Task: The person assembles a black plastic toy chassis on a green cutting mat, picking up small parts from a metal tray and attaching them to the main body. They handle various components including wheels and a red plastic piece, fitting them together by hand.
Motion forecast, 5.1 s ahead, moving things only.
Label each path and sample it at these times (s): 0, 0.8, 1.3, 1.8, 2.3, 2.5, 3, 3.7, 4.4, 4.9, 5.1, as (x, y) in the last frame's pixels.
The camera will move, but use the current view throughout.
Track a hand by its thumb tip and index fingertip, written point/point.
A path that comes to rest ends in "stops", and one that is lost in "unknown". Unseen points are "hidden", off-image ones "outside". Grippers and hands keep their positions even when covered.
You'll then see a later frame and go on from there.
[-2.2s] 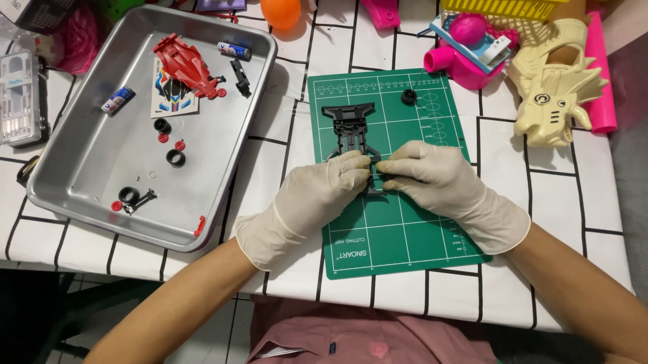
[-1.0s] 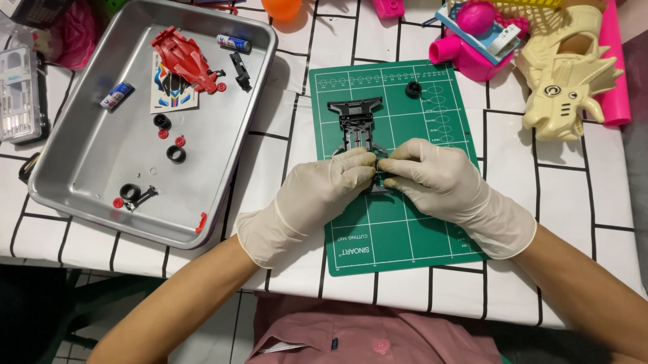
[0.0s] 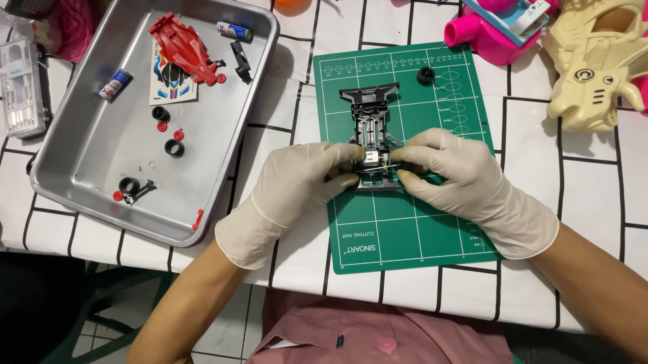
left hand: (354, 180)/(360, 153) (350, 178)/(353, 150) (348, 177)/(352, 151) (346, 177)/(350, 152) (346, 176)/(352, 155) (345, 176)/(352, 155) (342, 175)/(353, 157) (344, 170)/(354, 155) (349, 169)/(355, 153) (341, 164)/(331, 162) (275, 152)/(289, 161)

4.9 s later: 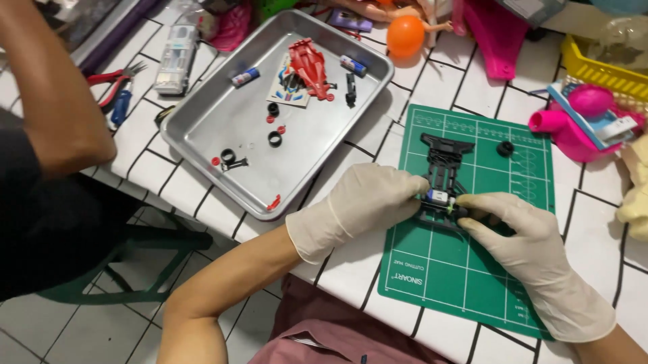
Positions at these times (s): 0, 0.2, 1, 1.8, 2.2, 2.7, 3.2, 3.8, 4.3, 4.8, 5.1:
black wheel hub: (273, 108) (273, 108) hidden (416, 179) (407, 191) (407, 190) (412, 195) stops
left hand: (414, 198)/(407, 193) (367, 169)/(379, 179) (283, 111)/(276, 100) (400, 182)/(413, 175) (401, 201)/(407, 185) (400, 199)/(409, 187) (406, 206)/(411, 194) (406, 203)/(409, 191) (410, 201)/(415, 191) stops
right hand: (461, 222)/(462, 202) (461, 222)/(460, 201) (466, 222)/(465, 202) (462, 216)/(467, 195) (446, 216)/(457, 195) (456, 211)/(462, 192) (461, 210)/(466, 194) stops

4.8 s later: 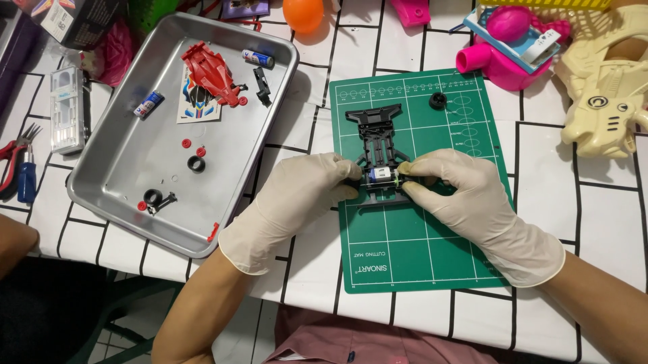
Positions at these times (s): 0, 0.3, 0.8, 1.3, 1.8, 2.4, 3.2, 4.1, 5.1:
black toy car chassis: (380, 158) (381, 157) (377, 157) (369, 159) (367, 158) (365, 157) (368, 158) (370, 156) (373, 155)
right hand: (404, 182)/(405, 171) (403, 184)/(405, 172) (404, 185)/(404, 170) (402, 185)/(403, 163) (376, 201)/(364, 182) (390, 188)/(385, 172) (387, 189)/(391, 169) (389, 190)/(393, 176) (391, 188)/(394, 173)

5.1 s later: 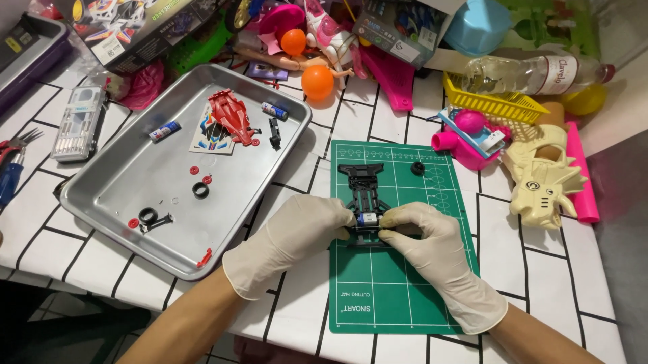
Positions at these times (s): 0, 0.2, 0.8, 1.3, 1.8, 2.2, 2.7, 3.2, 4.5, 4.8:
left hand: (347, 231)/(350, 226) (346, 233)/(347, 225) (342, 230)/(341, 224) (344, 231)/(340, 224) (344, 229)/(341, 225) (346, 231)/(342, 221) (343, 229)/(344, 219) (347, 230)/(348, 218) (347, 228)/(351, 213) (354, 226)/(355, 212)
right hand: (379, 234)/(383, 221) (379, 235)/(384, 222) (379, 235)/(384, 224) (379, 236)/(384, 225) (379, 234)/(384, 224) (379, 236)/(384, 225) (379, 235)/(384, 223) (378, 236)/(383, 226) (398, 238)/(397, 215) (393, 235)/(394, 216)

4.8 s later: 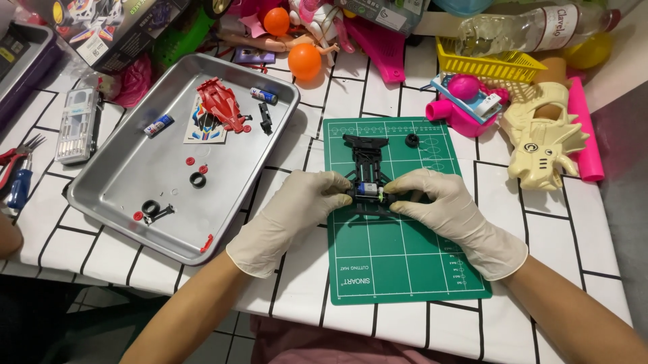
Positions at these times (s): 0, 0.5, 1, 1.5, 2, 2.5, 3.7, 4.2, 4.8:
black toy car chassis: (368, 174) (368, 174) (367, 174) (366, 176) (367, 175) (366, 177) (366, 168) (364, 163) (366, 155)
black rubber tire: (197, 180) (197, 180) (197, 180) (197, 180) (197, 180) hidden hidden hidden (349, 191)
left hand: (350, 202)/(351, 187) (349, 201)/(354, 188) (346, 201)/(354, 188) (348, 203)/(355, 190) (341, 195)/(349, 182) (213, 167)/(210, 148) (357, 184)/(358, 172) (333, 190)/(334, 183) (346, 197)/(350, 183)
right hand: (390, 207)/(389, 188) (389, 205)/(390, 189) (389, 206)/(390, 190) (389, 206)/(390, 191) (389, 205)/(390, 187) (393, 206)/(389, 189) (375, 195)/(373, 177) (357, 196)/(351, 178) (361, 195)/(353, 178)

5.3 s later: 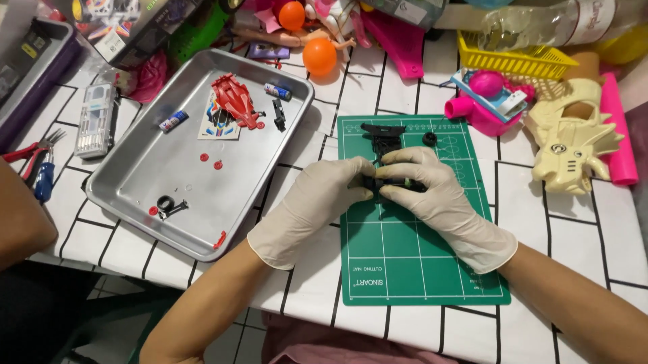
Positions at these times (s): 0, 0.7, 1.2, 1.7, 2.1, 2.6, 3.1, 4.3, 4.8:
black toy car chassis: (386, 155) (385, 153) (385, 153) (384, 153) (382, 152) (384, 152) (382, 152) (396, 145) (393, 146)
black rubber tire: (369, 183) (374, 182) (375, 184) (377, 183) (378, 181) (378, 184) (378, 182) (382, 173) (381, 175)
left hand: (368, 196)/(371, 176) (370, 195)/(381, 176) (376, 195)/(377, 177) (380, 197)/(378, 177) (381, 195)/(380, 175) (377, 185)/(379, 174) (376, 189)/(377, 173) (386, 185)/(384, 163) (381, 186)/(380, 167)
right hand: (379, 191)/(379, 171) (380, 189)/(381, 171) (380, 189)/(380, 173) (379, 189)/(379, 173) (381, 188)/(380, 172) (380, 187)/(380, 174) (381, 186)/(380, 174) stops

